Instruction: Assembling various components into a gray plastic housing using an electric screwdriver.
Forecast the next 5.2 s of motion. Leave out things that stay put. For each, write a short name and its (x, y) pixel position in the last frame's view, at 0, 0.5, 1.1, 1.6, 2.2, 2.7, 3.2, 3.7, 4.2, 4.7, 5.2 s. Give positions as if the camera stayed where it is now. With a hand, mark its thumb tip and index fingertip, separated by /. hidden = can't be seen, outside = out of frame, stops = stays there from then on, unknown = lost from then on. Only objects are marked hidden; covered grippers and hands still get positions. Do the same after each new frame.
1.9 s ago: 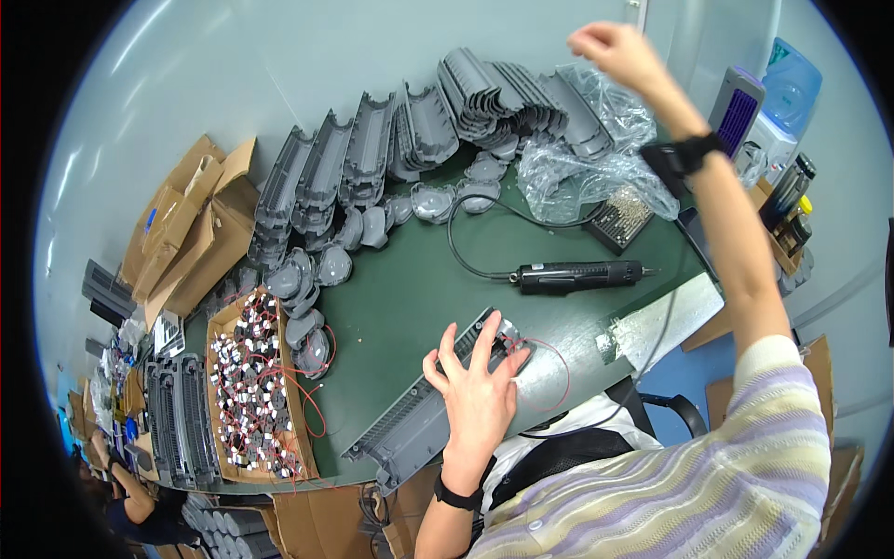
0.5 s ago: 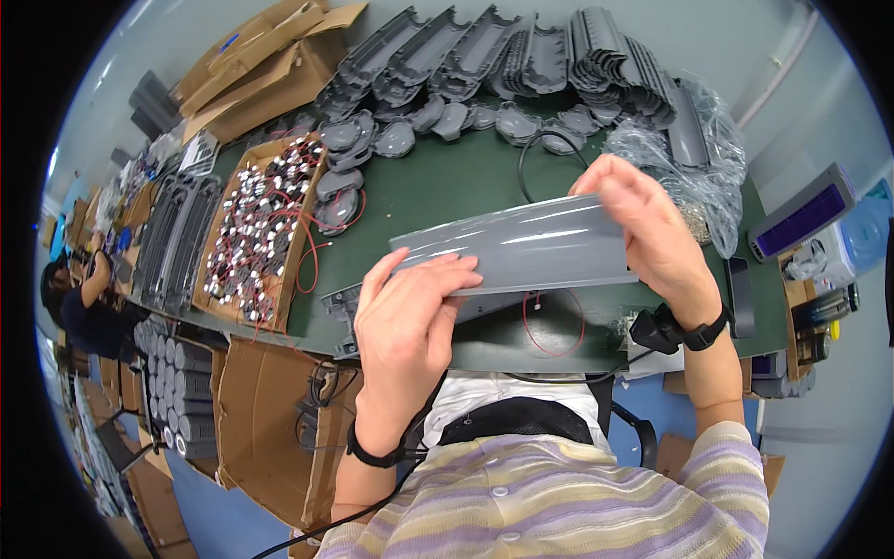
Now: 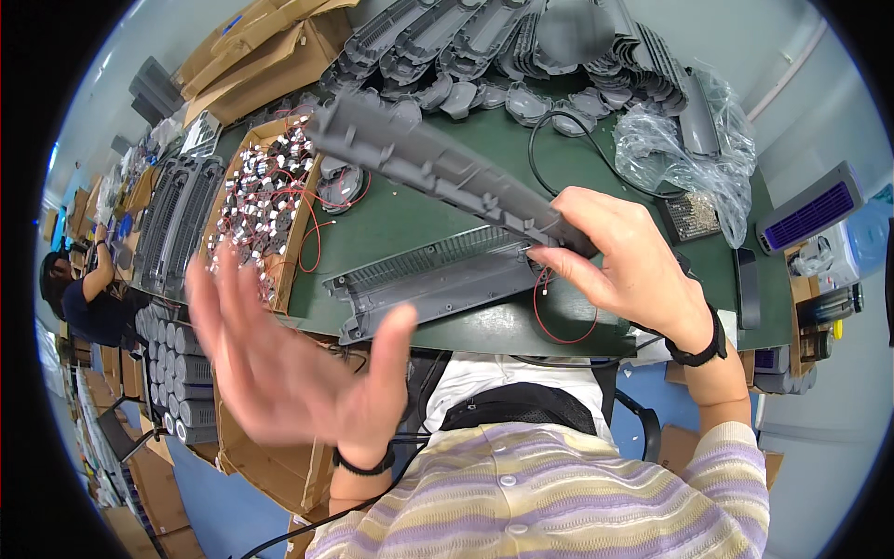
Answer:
gray slotted plastic housing: (436, 281) (436, 281) (440, 257) (461, 279) (492, 276) (445, 270) (472, 261) (454, 260) (451, 257) (439, 260) (435, 265)
curved glossy gray plastic panel: (447, 175) (429, 298) (451, 284) (472, 302) (502, 289) (441, 283) (483, 279) (456, 264) (469, 260) (456, 257) (459, 262)
thin red wire: (568, 341) (568, 341) (568, 341) (568, 341) (568, 341) (564, 393) (505, 308) (593, 359) (451, 295) (446, 276) (454, 280)
left hand: (422, 305)/(264, 279) (392, 343)/(394, 320) (440, 305)/(437, 292) (464, 322)/(456, 302) (501, 290)/(494, 269) (537, 341)/(544, 325) (473, 318)/(463, 309) (573, 416)/(573, 405) (405, 312)/(404, 307) (345, 252)/(341, 253) (352, 257)/(346, 260)
right hand: (535, 272)/(554, 241) (535, 261)/(537, 239) (540, 262)/(527, 224) (569, 294)/(550, 252) (570, 321)/(554, 279) (567, 315)/(557, 276) (564, 307)/(554, 273) (558, 300)/(553, 271) (562, 296)/(563, 272) (561, 294)/(562, 269) (567, 283)/(567, 246)

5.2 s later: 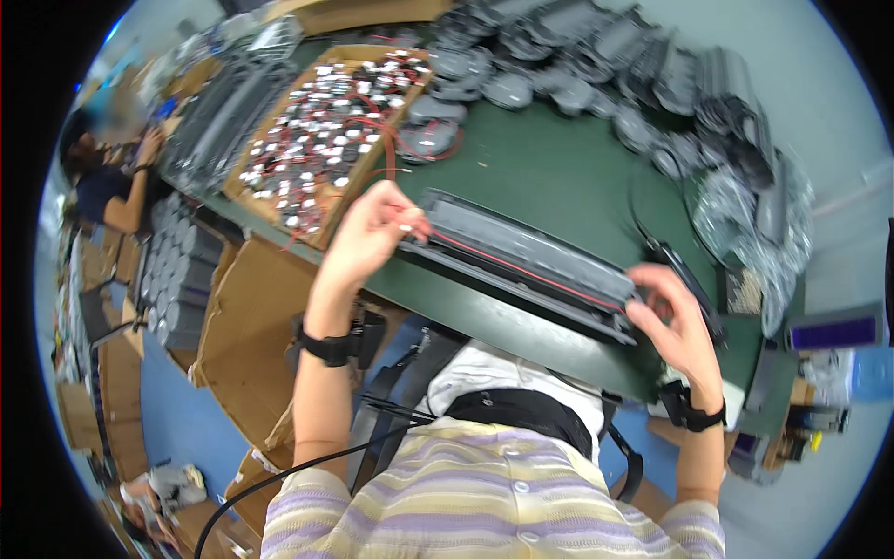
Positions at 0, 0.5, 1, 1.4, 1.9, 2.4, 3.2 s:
curved glossy gray plastic panel: (529, 254) (516, 270) (520, 281) (525, 269) (533, 267) stops
thin red wire: (521, 271) (494, 282) (462, 286) (433, 289) (394, 294) stops
left hand: (421, 210)/(412, 211) (419, 217)/(413, 218) (494, 296)/(492, 262) (481, 279)/(471, 268) (519, 293)/(530, 274) (521, 292)/(531, 272) (526, 298)/(536, 267)
right hand: (629, 314)/(639, 279) (596, 328)/(596, 281) (588, 316)/(592, 282) (591, 323)/(588, 286) (595, 316)/(592, 288) (593, 312)/(591, 280) (621, 304)/(628, 267)

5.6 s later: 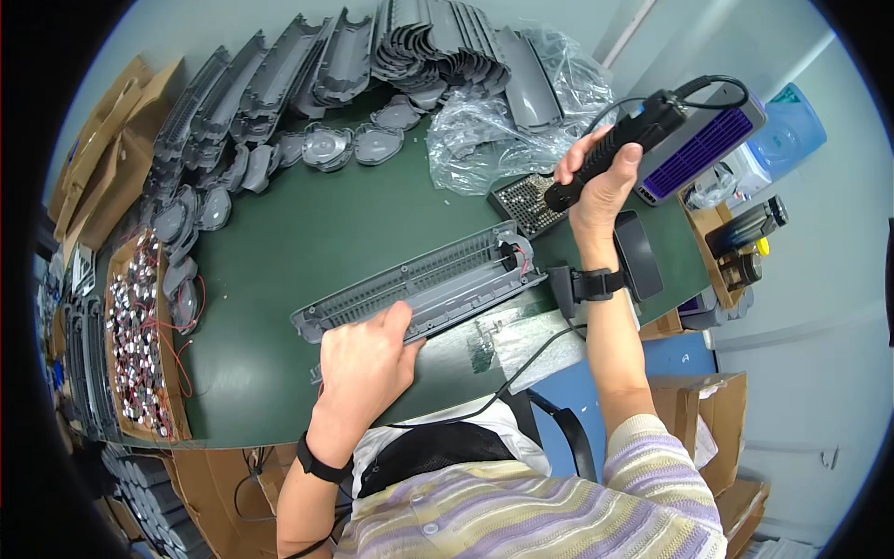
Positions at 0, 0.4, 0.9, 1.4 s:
black electric screwdriver: (617, 145) (612, 148) (609, 150) (638, 213)
right hand: (640, 143)/(591, 138) (628, 145)/(588, 143) (628, 149)/(590, 143) (746, 273)/(643, 170)

